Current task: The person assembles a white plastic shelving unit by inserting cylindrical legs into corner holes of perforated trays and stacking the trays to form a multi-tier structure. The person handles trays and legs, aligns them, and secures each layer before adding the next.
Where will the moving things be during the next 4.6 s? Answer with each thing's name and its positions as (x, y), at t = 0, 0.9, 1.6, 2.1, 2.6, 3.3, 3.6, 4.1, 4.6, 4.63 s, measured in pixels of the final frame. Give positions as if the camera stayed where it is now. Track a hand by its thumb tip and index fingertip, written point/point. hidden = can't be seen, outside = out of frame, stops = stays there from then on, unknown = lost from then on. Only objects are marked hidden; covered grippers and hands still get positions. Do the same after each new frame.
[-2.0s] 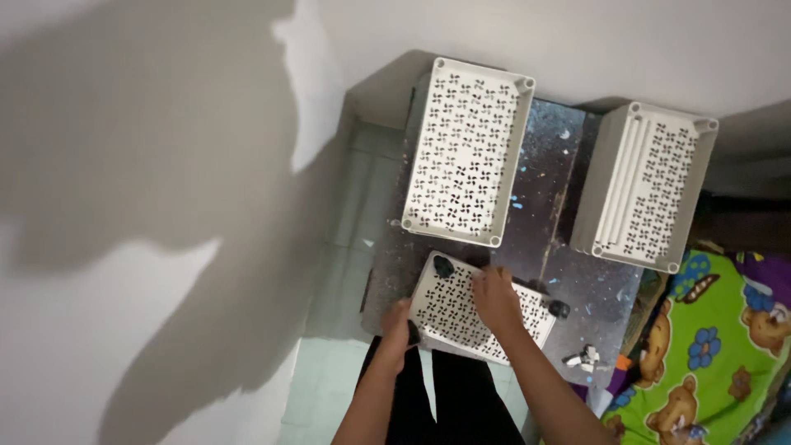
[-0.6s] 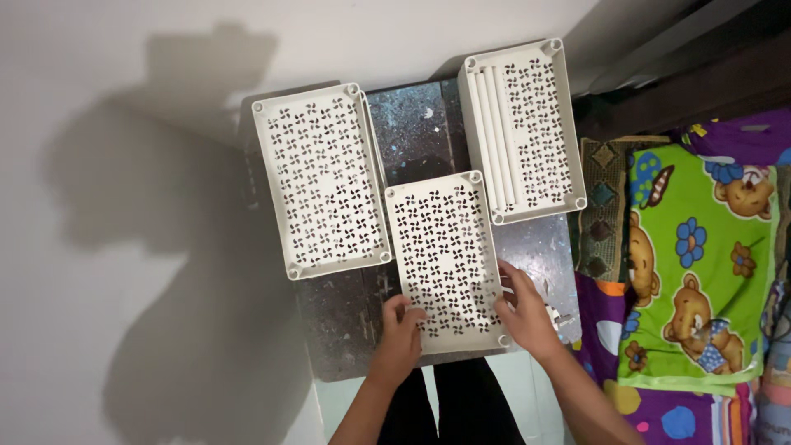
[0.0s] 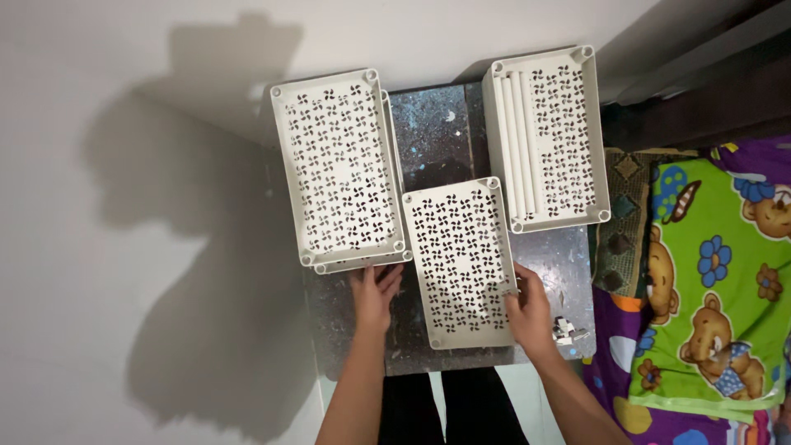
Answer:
white perforated tray with caster wheels: (463, 265) (451, 241) (451, 241) (451, 241) (451, 239) (441, 242) (439, 236) (444, 222) stops
white perforated tray: (339, 169) (336, 163) (320, 178) (308, 190) (313, 170) stops
white cylindrical leg: (529, 145) (529, 145) (529, 145) (529, 145) (529, 145) (529, 145) (529, 145) (538, 126) (603, 151) (597, 156)
left hand: (365, 261)/(361, 255) (294, 277)/(294, 271) (270, 204)/(287, 198) (277, 218)/(264, 212) (424, 299)/(408, 279) (412, 292)/(390, 271) (426, 297)/(397, 273) (431, 286)/(400, 261) (450, 215)/(441, 187) (456, 202)/(445, 168)
right hand: (510, 295)/(513, 266) (490, 257)/(507, 233) (355, 154)/(380, 163) (355, 185)/(373, 153) (495, 270)/(499, 249) (520, 269)/(530, 251) (566, 241)/(574, 229) (533, 192)/(545, 183) (635, 167)/(646, 160) (635, 161)/(645, 154)

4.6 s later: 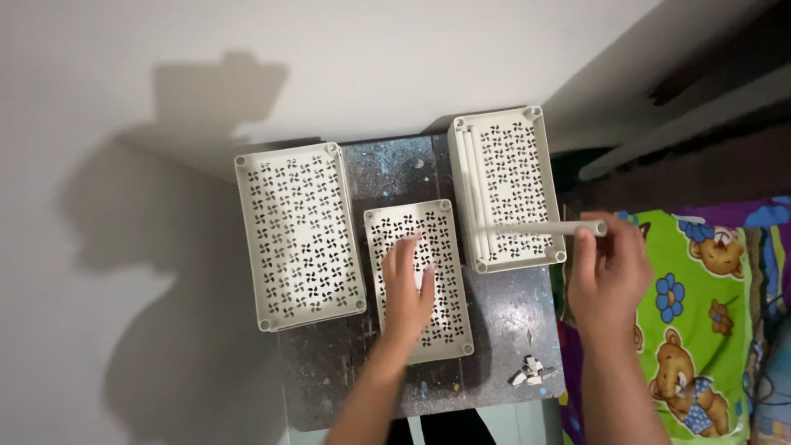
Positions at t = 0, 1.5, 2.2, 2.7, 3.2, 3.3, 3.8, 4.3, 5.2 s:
white cylindrical leg: (541, 227) (444, 190) (455, 186) stops
white cylindrical leg: (478, 192) (478, 192) (481, 187) (599, 262) (414, 215) (394, 200) (350, 202) stops
left hand: (432, 266)/(420, 235) (437, 206)/(435, 198) (441, 213)/(433, 199) (398, 249)/(386, 227) (391, 241)/(387, 227) (379, 223)/(376, 213) (372, 211)/(365, 208) (369, 217)/(363, 212) (383, 234)/(356, 214)
right hand: (577, 230)/(584, 223) (449, 190)/(452, 178) (491, 246)/(500, 242) (629, 266)/(634, 265) (435, 200)/(433, 189) (404, 186)/(402, 176) (346, 199)/(352, 184) (351, 195)/(353, 184) (459, 254)/(468, 239)

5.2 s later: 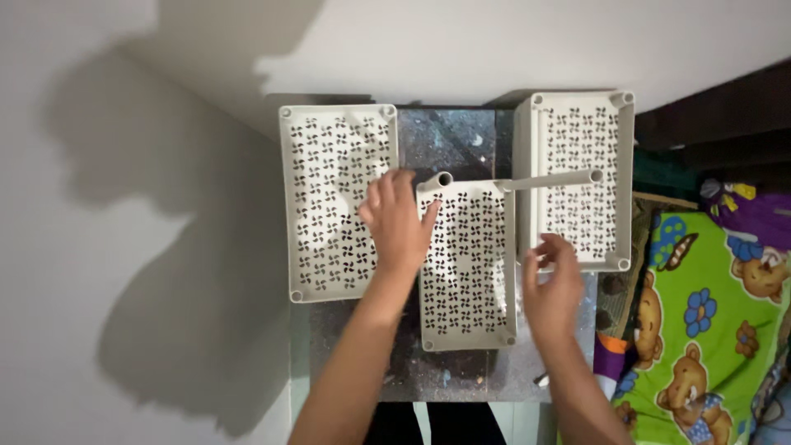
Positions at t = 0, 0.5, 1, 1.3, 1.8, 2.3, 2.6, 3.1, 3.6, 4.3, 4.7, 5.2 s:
white perforated tray with caster wheels: (467, 265) (467, 265) (467, 265) (477, 265) (478, 251) (476, 250) (474, 251) (482, 257) (482, 257) (471, 273) (465, 258) (471, 248)
white cylindrical leg: (541, 183) (533, 180) (656, 345) (599, 372) (584, 384) (562, 379) (563, 380) (544, 419) stops
white cylindrical leg: (534, 183) (534, 183) (534, 183) (534, 183) (534, 183) (534, 183) (534, 183) (534, 183) (548, 166) (555, 368) (454, 361) (445, 392)
left hand: (441, 207)/(414, 180) (500, 271)/(493, 255) (529, 308)/(525, 275) (518, 344)/(533, 333) (516, 340)/(520, 326) (513, 338)/(520, 324) (511, 340)/(515, 330) (524, 281)/(532, 255) (546, 233)/(544, 222) (512, 366)/(507, 345) (431, 361)/(427, 345) (429, 352)/(427, 341)
right hand: (525, 244)/(539, 230) (533, 243)/(544, 243) (715, 353)/(717, 349) (644, 386)/(652, 374) (604, 404)/(607, 388) (578, 398)/(573, 385) (560, 402)/(567, 389) (565, 236)/(570, 225) (544, 228)/(542, 225) (565, 388)/(580, 364) (460, 398)/(464, 372) (457, 429)/(445, 406)

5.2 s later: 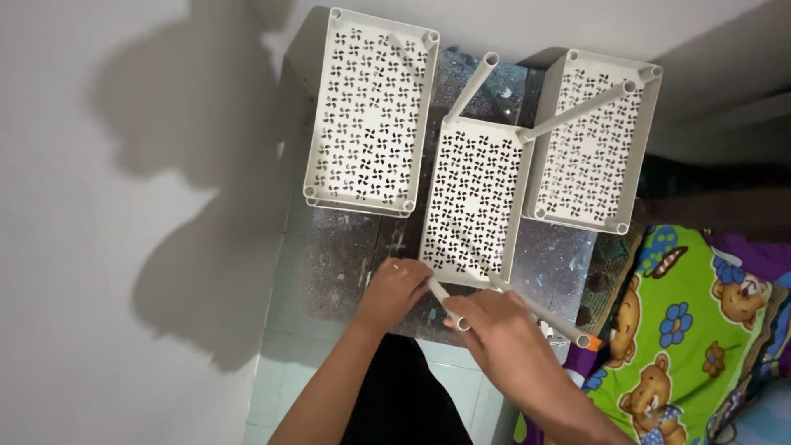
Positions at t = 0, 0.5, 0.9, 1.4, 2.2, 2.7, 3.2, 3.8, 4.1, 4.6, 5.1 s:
white perforated tray with caster wheels: (475, 204) (475, 212) (485, 218) (442, 226) stops
white perforated tray: (595, 142) (595, 142) (595, 142) (577, 154) (619, 173) (741, 396) (735, 244) (539, 242) (542, 246) (548, 253) (550, 253)
white cylindrical leg: (446, 303) (443, 312) (430, 322) (430, 322) (430, 322) (430, 322) (430, 322) hidden hidden hidden hidden
left hand: (427, 286)/(427, 274) (427, 296)/(426, 283) (439, 291)/(446, 274) (527, 203)/(509, 194) (549, 216)/(546, 205) (690, 280)/(692, 265) (541, 302)/(509, 286) (441, 263)/(442, 263) (447, 275)/(445, 277) (461, 295)/(456, 285) (449, 285)/(450, 288)
right hand: (457, 328)/(449, 307) (462, 342)/(451, 313) (639, 252)/(628, 256) (616, 217)/(622, 239) (654, 252)/(669, 228) outside (788, 398)/(761, 368) (608, 314)/(586, 295) (613, 316)/(589, 297) (613, 316)/(588, 304) (621, 326)/(592, 315)

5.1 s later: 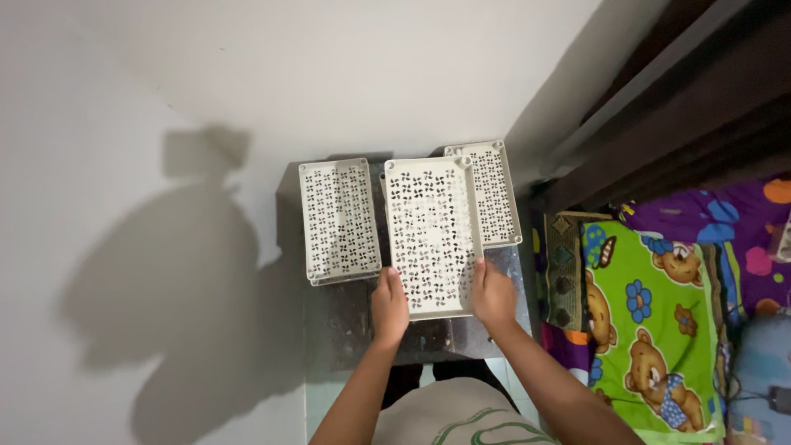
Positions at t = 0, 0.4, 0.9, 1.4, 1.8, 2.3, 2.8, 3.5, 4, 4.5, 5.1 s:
white perforated tray: (434, 237) (432, 239) (434, 243) (435, 242) (432, 241) (432, 238) (428, 237) (430, 244) stops
left hand: (394, 269)/(402, 276) (396, 274)/(401, 275) (382, 274)/(405, 279) (385, 287)/(412, 287) (410, 281)/(407, 290) (400, 282)/(404, 288) (400, 282)/(403, 285) (383, 181)/(369, 172) (402, 188)/(388, 185) (394, 187)/(387, 187) (384, 167)/(386, 180)
right hand: (481, 259)/(478, 264) (479, 262)/(478, 273) (479, 263)/(484, 256) (464, 262)/(486, 249) (461, 263)/(483, 249) (462, 260)/(481, 245) (462, 259)/(481, 243) (481, 178)/(473, 173) (460, 167)/(447, 179) (450, 167)/(449, 182) (447, 164)/(442, 172)

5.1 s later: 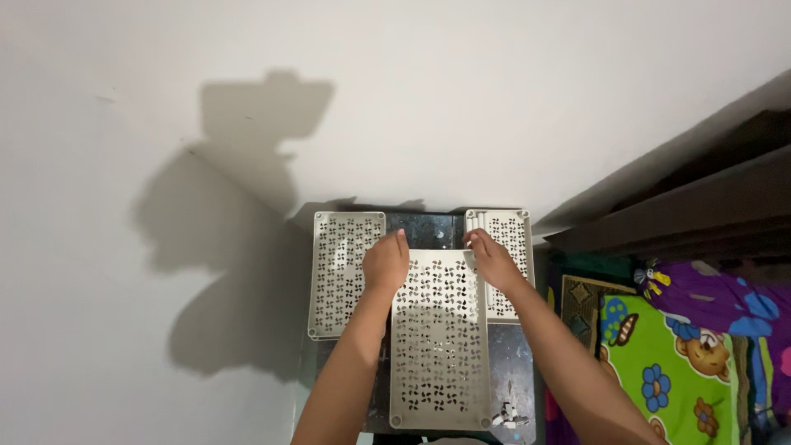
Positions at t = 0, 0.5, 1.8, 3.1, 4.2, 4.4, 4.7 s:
white perforated tray: (439, 336) (437, 329) (450, 345) (460, 367) stops
white cylindrical leg: (482, 224) (482, 224) hidden (483, 224) (375, 213) stops
white cylindrical leg: (476, 224) (476, 224) hidden (491, 223) (562, 244) (545, 240) (544, 243)
left hand: (402, 231)/(401, 244) (396, 229)/(397, 245) (400, 223)/(394, 234) (467, 274)/(467, 257) (399, 220)/(392, 248) stops
right hand: (474, 237)/(466, 243) (465, 227)/(464, 249) (456, 227)/(459, 240) (482, 279)/(477, 261) (529, 230)/(521, 255) (512, 228)/(507, 255) (507, 228)/(506, 257)

